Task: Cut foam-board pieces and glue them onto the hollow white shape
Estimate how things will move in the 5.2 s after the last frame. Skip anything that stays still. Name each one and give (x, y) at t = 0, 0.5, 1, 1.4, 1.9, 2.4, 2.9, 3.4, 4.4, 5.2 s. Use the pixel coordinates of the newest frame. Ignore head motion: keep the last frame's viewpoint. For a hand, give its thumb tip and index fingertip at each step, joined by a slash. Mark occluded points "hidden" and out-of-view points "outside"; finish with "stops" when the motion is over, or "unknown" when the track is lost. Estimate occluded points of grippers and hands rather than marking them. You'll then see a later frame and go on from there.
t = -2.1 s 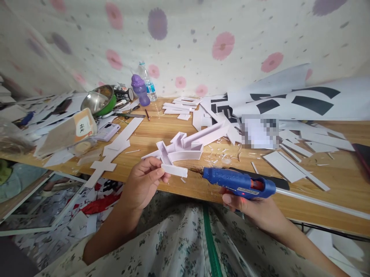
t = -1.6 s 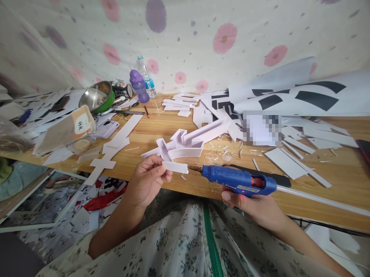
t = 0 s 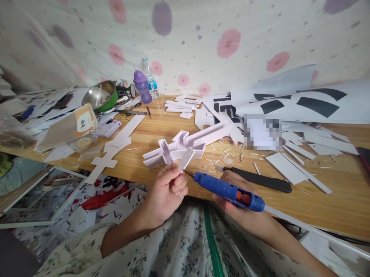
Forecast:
blue hot glue gun: (229, 192) (232, 191) (244, 186) (255, 188) (269, 186) (277, 187) (274, 185) stops
small white foam-board piece: (186, 160) (186, 160) (187, 162) (181, 162) (151, 163) (162, 162) (163, 163) (165, 163) (166, 162) (166, 160)
left hand: (182, 169)/(175, 175) (182, 169)/(175, 175) (183, 172)/(173, 180) (175, 170)/(167, 177) (154, 164)/(153, 165) (164, 161)/(166, 163) (167, 160)/(167, 164) (167, 161)/(168, 165) (166, 159)/(168, 163) (166, 158)/(167, 161)
right hand: (215, 193)/(226, 202) (217, 191)/(229, 202) (226, 187)/(235, 197) (227, 187)/(239, 195) (234, 186)/(234, 186) (238, 187)/(237, 185) (238, 187)/(237, 186) (239, 188)/(237, 188) stops

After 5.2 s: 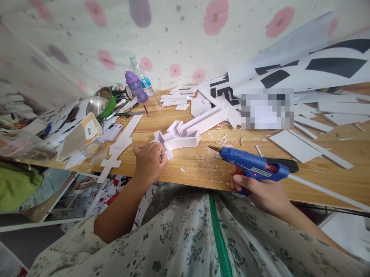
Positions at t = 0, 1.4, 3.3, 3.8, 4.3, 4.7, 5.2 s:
blue hot glue gun: (254, 165) (254, 167) (368, 164) outside stops
small white foam-board piece: (162, 154) (153, 153) hidden (179, 155) (191, 165) (195, 159) (196, 154)
hollow white foam-board shape: (183, 134) (183, 134) hidden (183, 131) (193, 128) (191, 128) (188, 121)
right hand: (232, 174)/(232, 175) (232, 176)/(233, 178) outside/(369, 165) unknown

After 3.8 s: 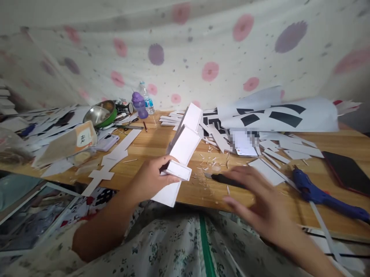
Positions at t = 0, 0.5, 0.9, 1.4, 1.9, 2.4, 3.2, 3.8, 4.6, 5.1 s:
small white foam-board piece: (179, 171) (191, 180) (194, 175) (195, 171) (194, 173) (195, 177) (185, 175) hidden hidden hidden
hollow white foam-board shape: (182, 150) (193, 150) (191, 149) (188, 143) (187, 144) (190, 143) (184, 136) (168, 151) (169, 151) (175, 151)
left hand: (179, 177)/(180, 168) (193, 184)/(190, 171) (195, 182)/(192, 170) (196, 176)/(193, 165) (195, 177)/(192, 167) (196, 182)/(194, 169) (182, 176)/(186, 169) (147, 171)/(156, 174) (168, 164)/(169, 148) (149, 153)/(163, 146)

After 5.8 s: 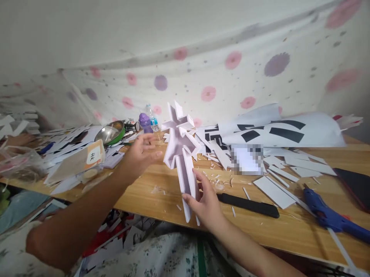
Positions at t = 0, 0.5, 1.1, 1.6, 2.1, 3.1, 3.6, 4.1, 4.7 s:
hollow white foam-board shape: (181, 152) (161, 158) (165, 171) (170, 168) (168, 166) stops
long white foam-board strip: (130, 161) (130, 161) (130, 161) (130, 161) (130, 161) (130, 161) (124, 162) (118, 146) (190, 202)
left hand: (162, 150)/(157, 135) (168, 151)/(165, 147) (159, 166)/(166, 170) (166, 163)/(175, 168) (149, 181)/(153, 180) (142, 180)/(143, 186) (122, 171)/(118, 166) (109, 163)/(108, 160) (164, 206)/(164, 208)
right hand: (184, 194)/(191, 171) (155, 220)/(157, 182) (213, 220)/(205, 214) (210, 216)/(208, 219) (210, 196)/(201, 191) (186, 149)/(185, 147) (196, 160)/(194, 154) (209, 177)/(202, 167) (197, 204)/(193, 201)

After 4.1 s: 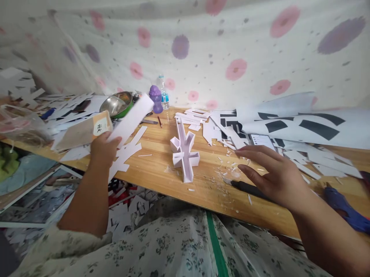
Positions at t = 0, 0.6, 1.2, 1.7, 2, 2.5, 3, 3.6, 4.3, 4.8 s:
long white foam-board strip: (131, 120) (212, 188) (216, 179) (216, 178) (215, 178) (173, 189) (192, 192) (206, 194) (205, 194) (205, 197)
black utility knife: (253, 191) (253, 191) (253, 191) (253, 191) (253, 191) (253, 191) (247, 195) (247, 215) (238, 213) (237, 214)
left hand: (122, 137)/(120, 134) (184, 188)/(185, 189) (177, 177)/(179, 177) (179, 178)/(181, 173) (179, 180)/(180, 175) unknown
right hand: (242, 165)/(236, 154) (219, 190)/(215, 186) (212, 180)/(210, 179) (213, 178)/(210, 179) (214, 179)/(211, 179) (220, 192)/(210, 178) (261, 200)/(251, 188) (251, 228)/(236, 206) (242, 224)/(231, 206) (240, 226)/(230, 207)

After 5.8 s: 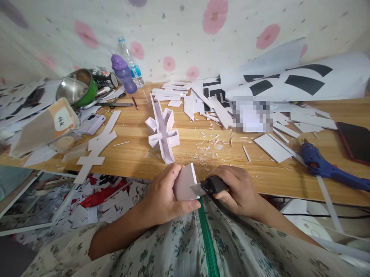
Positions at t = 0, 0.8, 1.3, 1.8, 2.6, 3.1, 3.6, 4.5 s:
long white foam-board strip: (186, 182) (188, 186) (190, 191) (192, 195) (188, 179) (190, 195) (180, 186) (183, 189)
black utility knife: (213, 185) (213, 182) (217, 176) (218, 169) (221, 173) (217, 183) (215, 194) (213, 182)
left hand: (200, 202)/(188, 174) (201, 208)/(191, 176) (205, 216)/(193, 181) (209, 221)/(191, 184) (191, 185)/(182, 166) (182, 215)/(185, 199) (188, 210)/(181, 171) (192, 215)/(185, 174)
right hand: (216, 195)/(210, 179) (216, 193)/(209, 177) (216, 186)/(209, 173) (217, 178)/(212, 166) (207, 182)/(207, 174) (200, 190)/(200, 185) (214, 207)/(211, 190) (213, 194)/(211, 183)

